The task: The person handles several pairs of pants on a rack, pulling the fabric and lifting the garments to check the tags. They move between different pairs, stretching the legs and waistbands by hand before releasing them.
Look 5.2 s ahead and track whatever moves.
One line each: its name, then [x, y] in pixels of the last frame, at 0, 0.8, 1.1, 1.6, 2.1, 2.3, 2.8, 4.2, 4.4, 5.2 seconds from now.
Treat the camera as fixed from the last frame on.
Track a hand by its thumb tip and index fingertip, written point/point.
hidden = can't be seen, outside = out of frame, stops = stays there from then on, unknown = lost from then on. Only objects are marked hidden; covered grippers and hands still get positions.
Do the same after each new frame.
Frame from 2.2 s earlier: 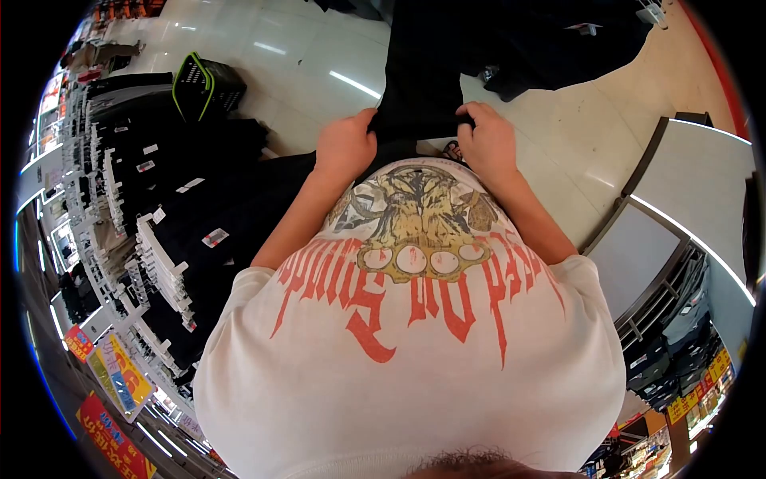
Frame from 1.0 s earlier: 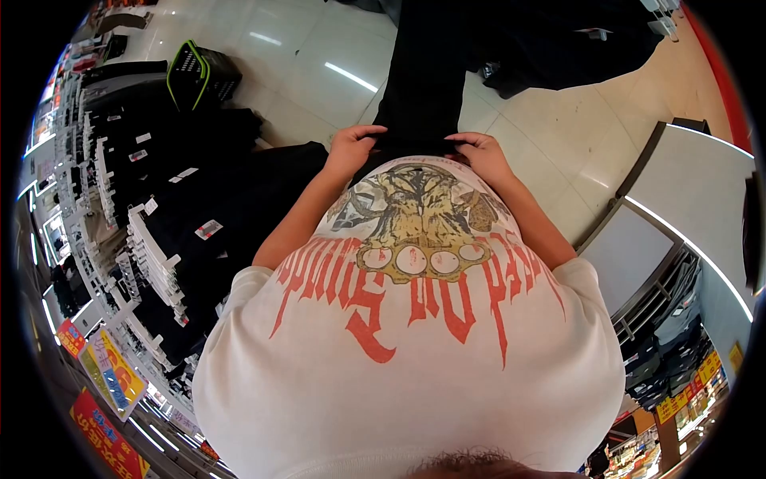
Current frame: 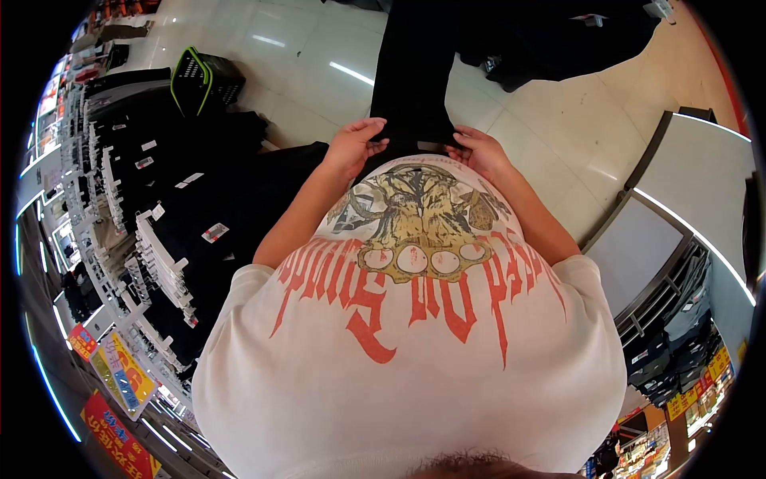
black pants: [415, 74] [420, 71] [425, 71] [430, 69] [431, 58] [423, 56] [398, 68] outside outside outside
left hand: [379, 123]/[383, 122] [378, 115]/[371, 123] [389, 122]/[376, 128] [384, 109]/[391, 113] [408, 111]/[417, 133] [400, 119]/[397, 130] [362, 169]/[358, 179] [343, 200]/[341, 203] [341, 173]/[339, 177] [327, 130]/[326, 131]
right hand: [458, 132]/[452, 130] [464, 121]/[456, 115] [459, 123]/[454, 120] [447, 127]/[447, 134] [411, 125]/[411, 129] [407, 122]/[412, 128] [417, 74]/[419, 81] outside outside outside

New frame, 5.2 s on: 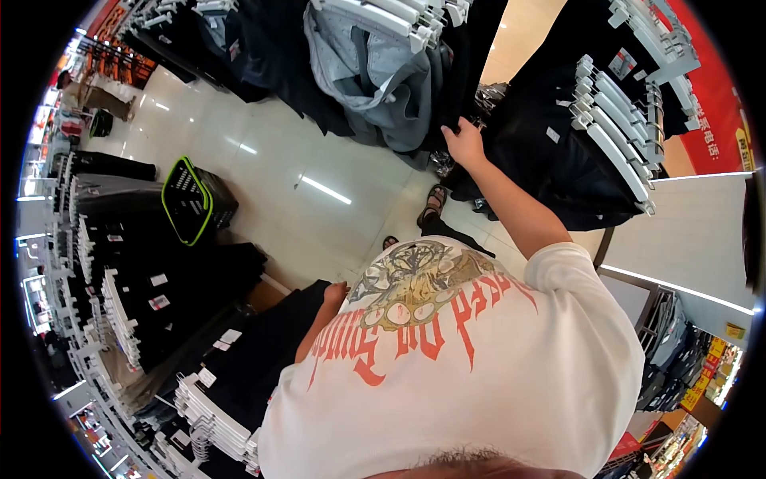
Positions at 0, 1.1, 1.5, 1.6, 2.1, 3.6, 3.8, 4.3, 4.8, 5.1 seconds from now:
black pants: [458, 84] [473, 66] [446, 66] [431, 71] [429, 74] [425, 80] [432, 67] [421, 59] stops
gray pants with patterned lining: [371, 84] [333, 77] [315, 81] [315, 80] [321, 76] [327, 69] [323, 66] [328, 64] stops
dark gray pants: hidden [406, 23] [382, 48] [382, 46] [391, 42] hidden hidden hidden hidden hidden
black pants with gray label: hidden hidden hidden hidden hidden [468, 26] [468, 26] [468, 26] [447, 37] [440, 41]
left hand: [350, 285]/[348, 285] [446, 91]/[442, 86] [408, 123]/[396, 115] [409, 118]/[398, 110] [407, 99]/[406, 85] [435, 83]/[435, 72] [432, 85]/[427, 76] [445, 73]/[421, 73] [432, 64]/[414, 76] [442, 65]/[422, 80]
right hand: [442, 127]/[452, 124] [483, 83]/[485, 84] [450, 72]/[455, 63] [433, 78]/[433, 68] [429, 68]/[426, 60] [444, 129]/[442, 118] [456, 80]/[462, 68] [433, 83]/[435, 75] [446, 49]/[456, 42] [442, 61]/[444, 56]

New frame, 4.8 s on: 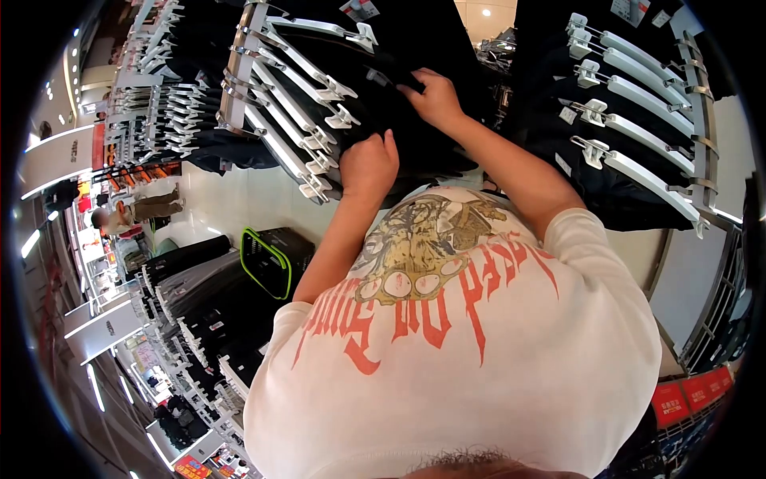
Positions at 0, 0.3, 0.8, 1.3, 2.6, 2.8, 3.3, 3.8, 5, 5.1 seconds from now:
gray pants with patterned lining: [299, 170] [298, 170] [301, 165] [300, 167] [312, 166] [312, 166] [312, 166] [323, 156] [330, 154] [330, 153]
black pants with gray label: [393, 78] [384, 94] [385, 101] [384, 105] hidden hidden hidden hidden hidden hidden
left hand: [390, 133]/[380, 152] [400, 127]/[392, 150] [408, 122]/[392, 145] [397, 124]/[399, 155] [430, 174]/[429, 158] [399, 205]/[401, 186] [341, 202]/[337, 193] [361, 191]/[350, 164] [368, 172]/[370, 170] [368, 175]/[370, 173]
right hand: [401, 90]/[408, 72] [403, 111]/[401, 103] [415, 137]/[406, 128] [439, 145]/[428, 133] [449, 105]/[452, 92] [437, 111]/[446, 86] [357, 149]/[360, 108] [365, 167]/[376, 130] [375, 183]/[383, 186] [380, 181]/[387, 183]

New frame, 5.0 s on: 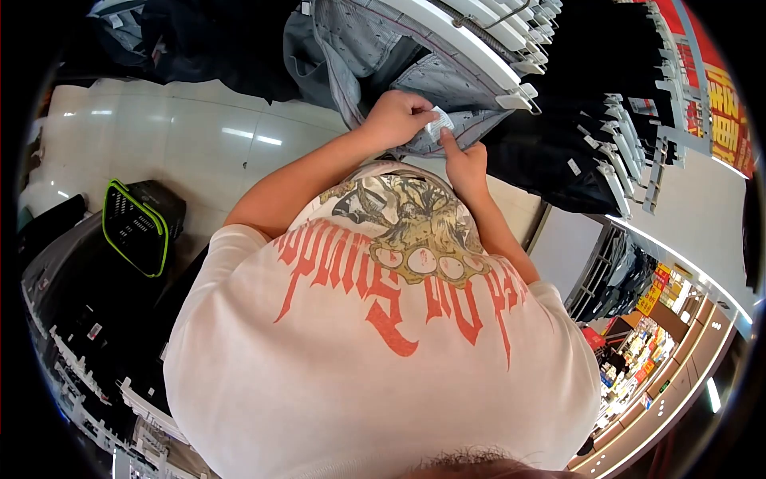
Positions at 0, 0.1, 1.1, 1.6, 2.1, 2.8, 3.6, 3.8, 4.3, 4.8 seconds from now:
gray pants with patterned lining: [389, 78] [389, 76] [392, 75] [394, 72] [392, 71] [397, 80] [398, 77] [401, 79] [431, 100] [420, 101]
left hand: [437, 117]/[428, 114] [437, 120]/[429, 117] [426, 148]/[432, 126] [417, 113]/[414, 114] [414, 113]/[411, 113] [416, 129]/[411, 125] [411, 128]/[404, 123] [446, 124]/[440, 107] [456, 129]/[452, 128] [455, 140]/[453, 138]
right hand: [443, 131]/[439, 136] [445, 131]/[441, 134] [452, 124]/[434, 129] [418, 136]/[431, 122] [416, 141]/[423, 133] [419, 150]/[414, 147] [427, 149]/[432, 151] [433, 152]/[439, 153] [479, 132]/[481, 119] [465, 122]/[462, 114]

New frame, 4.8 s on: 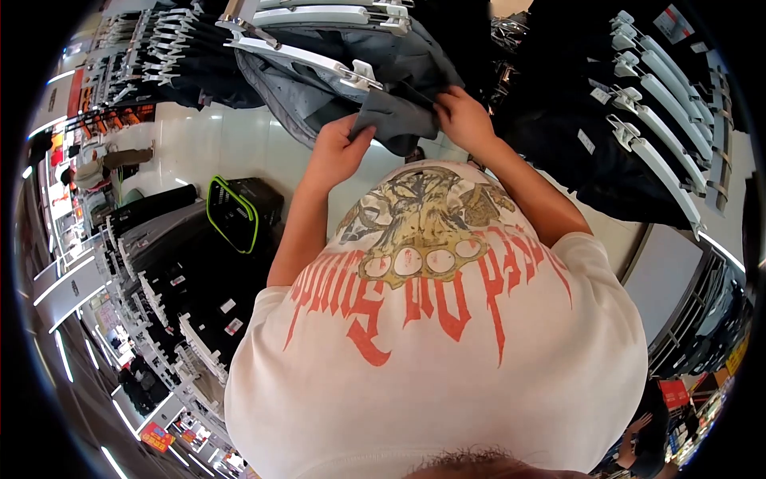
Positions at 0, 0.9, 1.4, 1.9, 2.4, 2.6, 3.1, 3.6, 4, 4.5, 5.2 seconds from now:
gray pants with patterned lining: [345, 102] [355, 107] [356, 102] [325, 87] [296, 88] [284, 92] [301, 99] [296, 105] [293, 95] [253, 84] [271, 88]
left hand: [373, 130]/[378, 128] [386, 120]/[396, 122] [403, 122]/[402, 119] [350, 143]/[345, 104] [234, 105]/[237, 95] [218, 107]/[216, 102] [240, 134]/[229, 135] [238, 122]/[224, 130] [240, 97]/[231, 76] [241, 74]/[238, 56] [240, 82]/[240, 64]
right hand: [435, 109]/[435, 101] [429, 123]/[426, 113] [430, 113]/[428, 106] [383, 107]/[378, 79] [401, 117]/[412, 95] [420, 122]/[430, 109] [426, 128]/[425, 110] [411, 120]/[414, 112] [397, 128]/[402, 119] [269, 43]/[271, 13] outside

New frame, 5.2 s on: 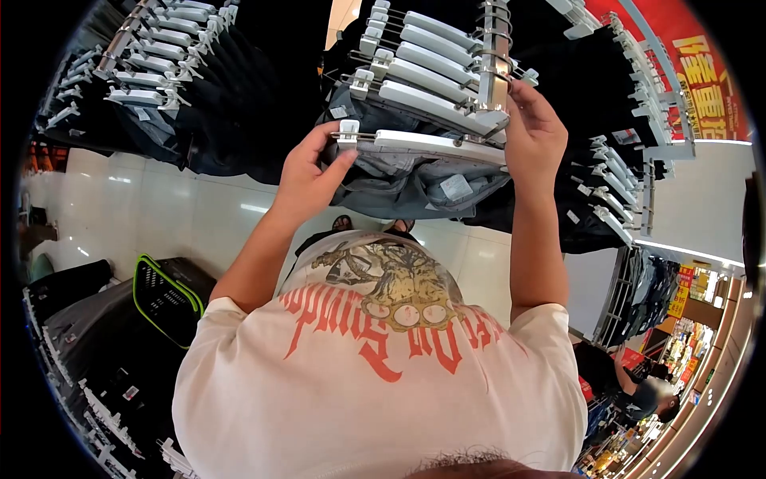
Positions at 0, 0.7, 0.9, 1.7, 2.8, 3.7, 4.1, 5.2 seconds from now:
dark gray pants: [413, 114] [413, 114] [413, 114] [413, 114] [413, 114] [408, 130] [404, 127] [416, 147]
left hand: [353, 154]/[349, 127] [354, 159]/[352, 133] [354, 160]/[352, 133] [351, 166]/[346, 138] [350, 168]/[342, 140] [337, 135]/[339, 127] [340, 132]/[346, 132] [353, 125]/[388, 86]
right hand: [506, 96]/[506, 80] [524, 48]/[518, 43] [516, 38]/[511, 34] [525, 51]/[517, 48] [527, 117]/[514, 108] [546, 164]/[526, 147] [546, 163]/[526, 146] [511, 171]/[499, 138]

